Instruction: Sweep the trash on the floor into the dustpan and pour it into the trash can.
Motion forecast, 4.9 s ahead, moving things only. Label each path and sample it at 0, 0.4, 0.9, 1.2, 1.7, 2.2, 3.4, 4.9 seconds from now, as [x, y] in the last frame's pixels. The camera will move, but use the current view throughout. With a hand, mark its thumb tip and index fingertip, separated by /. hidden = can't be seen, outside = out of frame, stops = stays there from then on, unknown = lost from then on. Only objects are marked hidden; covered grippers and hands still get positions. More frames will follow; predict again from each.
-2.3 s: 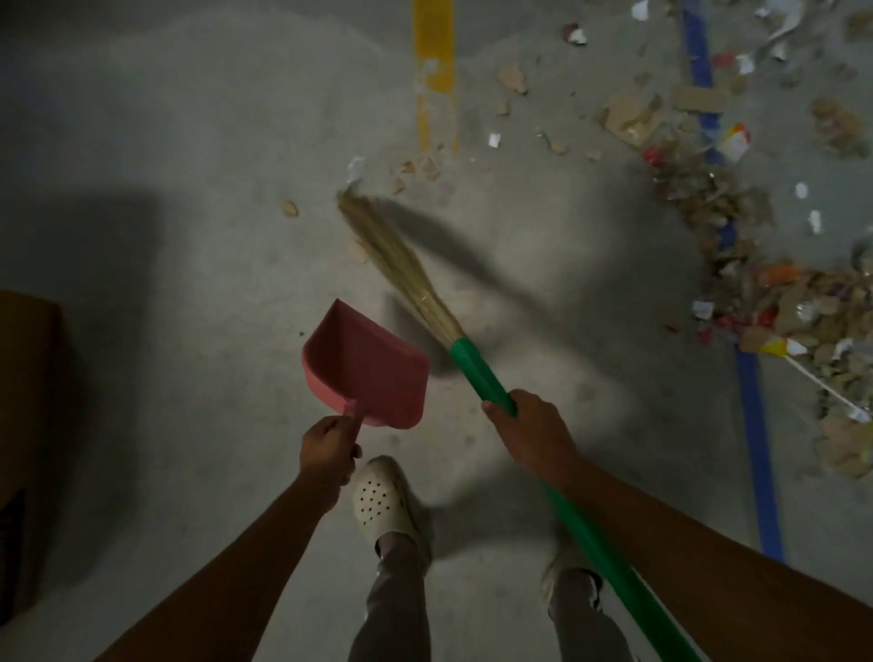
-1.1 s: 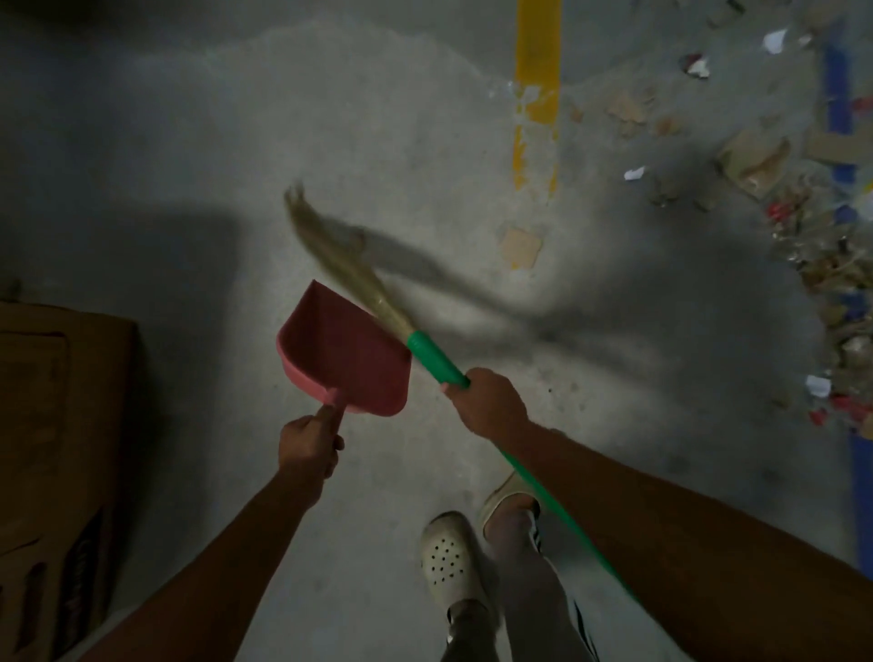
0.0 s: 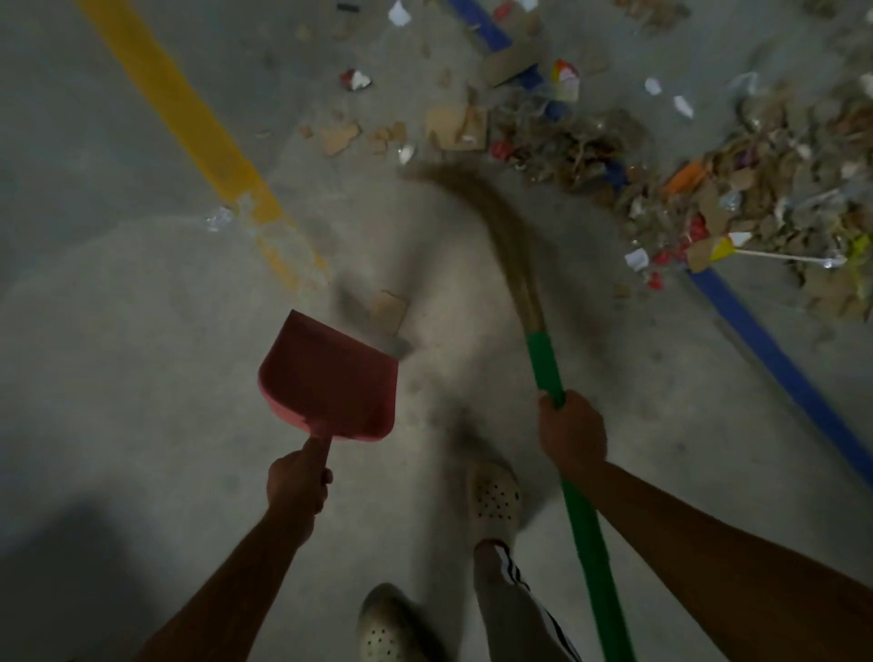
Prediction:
red plastic dustpan: [329, 381] [318, 368] [256, 358] [162, 334] [166, 275] [306, 179] [110, 249] [252, 94]
straw broom with green handle: [543, 358] [479, 399] [487, 353] [366, 341] [386, 290] [497, 181] [310, 218] [363, 138]
left hand: [321, 428]/[329, 467] [308, 414]/[313, 450] [247, 398]/[249, 434] [154, 377]/[161, 423] [159, 311]/[163, 362] [295, 213]/[295, 260] [99, 279]/[93, 315] [237, 120]/[226, 153]
right hand: [546, 391]/[550, 413] [504, 442]/[518, 453] [492, 392]/[500, 421] [380, 389]/[393, 413] [384, 307]/[410, 327] [499, 219]/[501, 249] [304, 236]/[319, 276] [368, 156]/[388, 182]

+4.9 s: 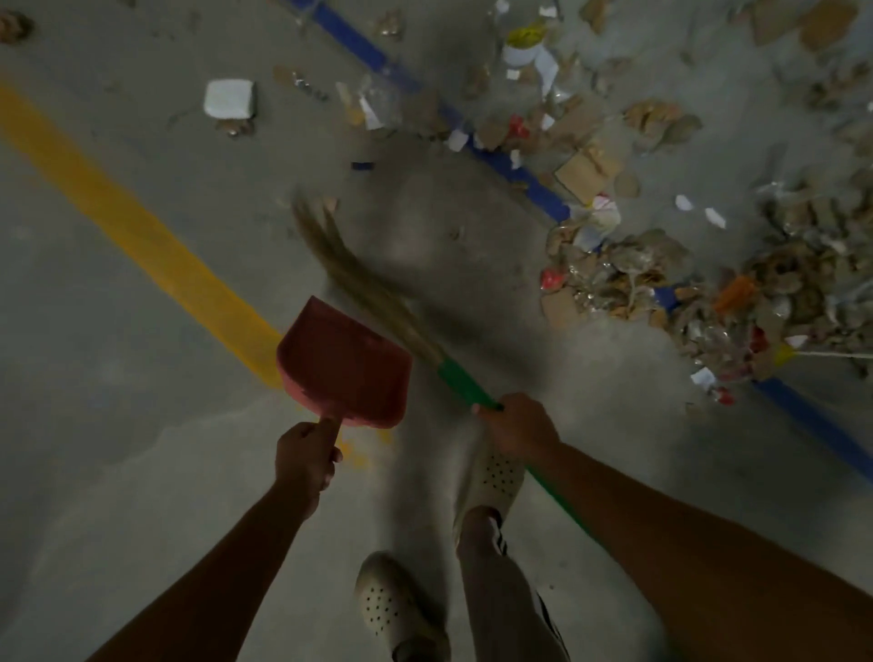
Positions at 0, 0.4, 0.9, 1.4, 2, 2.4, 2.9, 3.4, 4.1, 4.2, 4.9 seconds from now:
red plastic dustpan: [344, 367] [428, 302] [439, 266] [288, 286] [238, 248] [297, 260] [463, 294] [575, 300] [646, 318] [670, 318] [761, 305]
straw broom with green handle: [460, 379] [655, 316] [597, 298] [375, 295] [481, 248] [397, 287] [676, 423] [735, 430] [825, 468] [831, 472] [833, 557]
pile of cardboard scraps and wrappers: [777, 273] [829, 269] [796, 282] [796, 282] [796, 282] [796, 282] [835, 277] outside outside outside outside
left hand: [337, 403]/[331, 441] [413, 345]/[405, 374] [417, 313]/[415, 351] [281, 324]/[272, 365] [223, 280]/[218, 323] [277, 297]/[262, 334] [436, 328]/[419, 356] [535, 328]/[516, 356] [613, 336]/[578, 367] [638, 331]/[595, 364] [713, 315]/[674, 329]
right hand: [473, 405]/[495, 424] [653, 338]/[639, 380] [596, 330]/[590, 373] [394, 334]/[415, 355] [466, 274]/[452, 304] [403, 321]/[419, 343] [670, 448]/[666, 478] [723, 469]/[716, 484] [809, 497]/[781, 522] [806, 496]/[785, 521] [781, 555]/[778, 563]

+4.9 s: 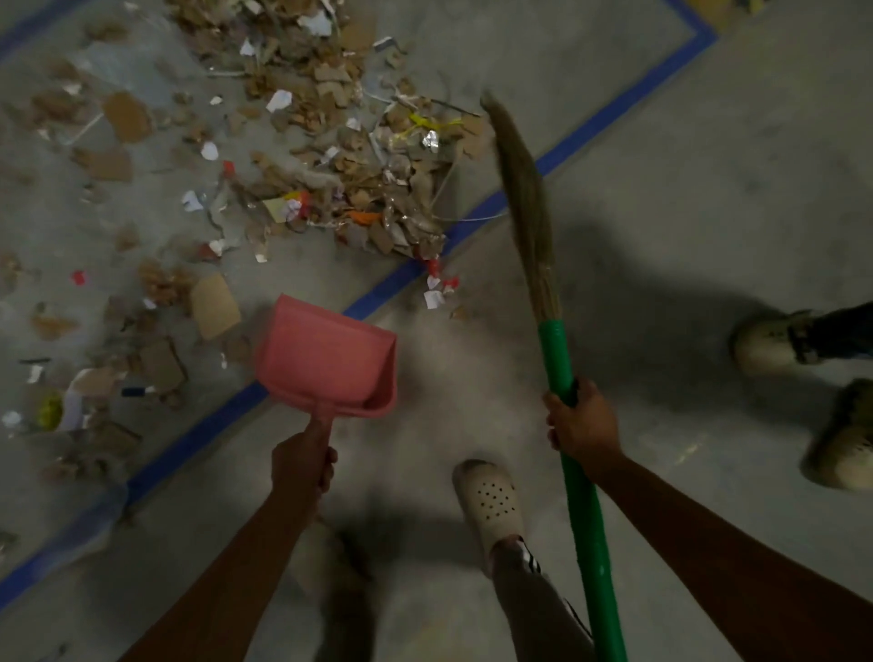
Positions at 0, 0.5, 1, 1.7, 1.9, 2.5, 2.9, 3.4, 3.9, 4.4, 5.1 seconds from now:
red plastic dustpan: [327, 359] [248, 356] [80, 322] [143, 306] [150, 296] [294, 194] [338, 197] [260, 228] [149, 279] outside outside
straw broom with green handle: [555, 347] [390, 393] [215, 284] [282, 364] [266, 324] [490, 224] [522, 257] [363, 199] [298, 226] [80, 463] outside
pile of cardboard scraps and wrappers: [341, 137] [286, 161] [190, 94] [251, 118] [268, 98] [291, 65] [291, 65] [267, 46] [188, 53] outside outside
left hand: [327, 408]/[333, 445] [241, 392]/[245, 433] [79, 357]/[84, 402] [142, 343]/[138, 382] [152, 336]/[151, 373] [290, 224]/[288, 267] [335, 227]/[332, 264] [259, 278]/[267, 299] [169, 321]/[183, 356] outside outside
right hand: [547, 395]/[557, 388] [378, 425]/[385, 429] [215, 326]/[236, 315] [274, 396]/[290, 394] [271, 363]/[284, 353] [482, 267]/[496, 262] [515, 269]/[518, 290] [371, 222]/[385, 229] [311, 261]/[335, 263] [134, 510]/[143, 498] outside/[157, 661]

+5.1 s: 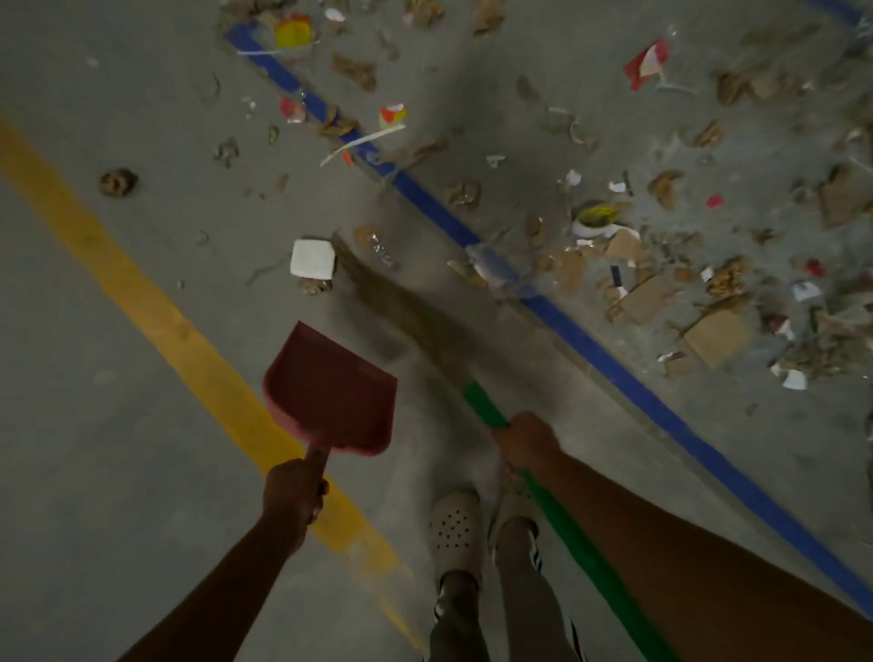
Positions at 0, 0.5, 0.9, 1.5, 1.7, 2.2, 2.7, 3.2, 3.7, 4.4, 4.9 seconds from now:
red plastic dustpan: [330, 393] [424, 324] [401, 317] [196, 361] [171, 354] [131, 350] [42, 395] [13, 377] [1, 252] outside outside
straw broom with green handle: [482, 403] [641, 326] [550, 315] [288, 354] [336, 355] [316, 314] [159, 366] [243, 291] [114, 199] [27, 199] [164, 163]
white square lid: [312, 258] [312, 258] [312, 258] [312, 258] [343, 232] [554, 119] stops
left hand: [326, 436]/[324, 483] [414, 367]/[416, 409] [393, 357]/[397, 397] [189, 397]/[190, 435] [163, 385]/[165, 427] [127, 385]/[140, 426] [46, 427]/[56, 466] [12, 408]/[30, 447] outside/[20, 317] outside outside
right hand: [488, 431]/[503, 441] [628, 359]/[627, 376] [553, 345]/[558, 370] [294, 376]/[309, 391] [330, 370]/[341, 399] [307, 339]/[316, 365] [161, 383]/[195, 391] [226, 315]/[243, 339] [119, 228]/[129, 251] [23, 212]/[55, 236] [144, 172]/[158, 210]

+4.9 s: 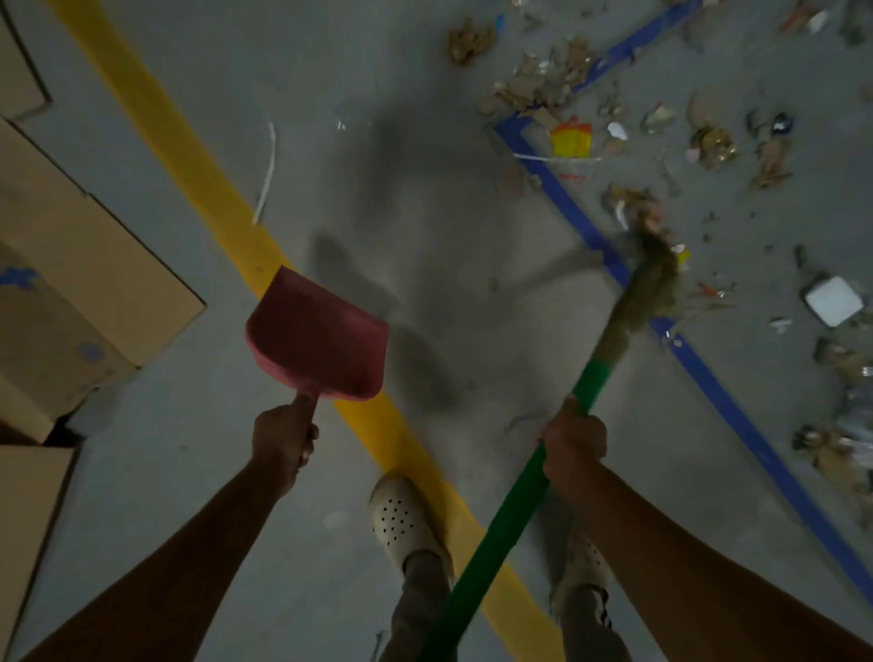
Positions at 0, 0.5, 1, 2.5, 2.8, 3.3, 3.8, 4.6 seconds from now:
red plastic dustpan: [316, 338] [311, 308] [408, 274] [146, 169] [169, 148] [285, 124] [466, 137] [603, 155]
straw broom with green handle: [589, 382] [456, 351] [668, 362] [430, 233] [401, 177] [447, 223] [678, 237] [797, 325]
pile of cardboard scraps and wrappers: [846, 430] [846, 430] [846, 430] [846, 430] [846, 430] [846, 430] [846, 430] outside
white square lid: [833, 300] [833, 300] [833, 300] [833, 300] [833, 300] [833, 300] [833, 300] [862, 291]
left hand: [312, 377]/[317, 421] [302, 347]/[305, 402] [396, 317]/[391, 358] [130, 198]/[148, 262] [158, 181]/[157, 236] [270, 155]/[256, 206] [432, 178]/[422, 201] [569, 177]/[554, 194]
right hand: [570, 392]/[556, 425] [457, 373]/[461, 406] [652, 381]/[632, 407] [413, 243]/[405, 281] [386, 202]/[373, 234] [440, 234]/[439, 266] [659, 259]/[638, 270] [775, 335]/[747, 341]

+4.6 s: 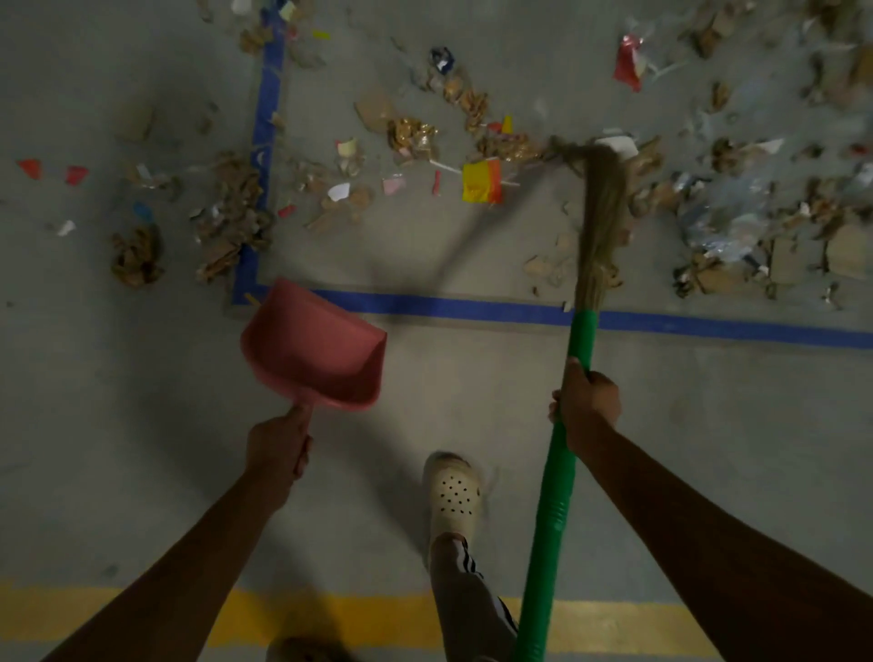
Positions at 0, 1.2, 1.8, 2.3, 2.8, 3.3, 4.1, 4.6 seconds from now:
red plastic dustpan: [314, 348] outside [114, 335] [195, 379] [247, 325] [82, 333] outside outside
straw broom with green handle: [582, 336] [207, 340] [320, 300] [395, 391] [499, 305] [235, 297] [38, 309] [233, 175]
pile of cardboard scraps and wrappers: [757, 218] [357, 159] [509, 169] [575, 191] [636, 174] [423, 152] [423, 152] [306, 69]
left hand: [307, 396]/[308, 434] outside [108, 389]/[113, 419] [192, 421]/[197, 461] [236, 376]/[248, 405] [77, 393]/[81, 427] outside outside
right hand: [575, 360]/[562, 380] [204, 357]/[224, 381] [320, 332]/[321, 348] [400, 412]/[411, 433] [494, 334]/[491, 357] [238, 338]/[245, 350] [37, 321]/[73, 341] [222, 194]/[232, 228]

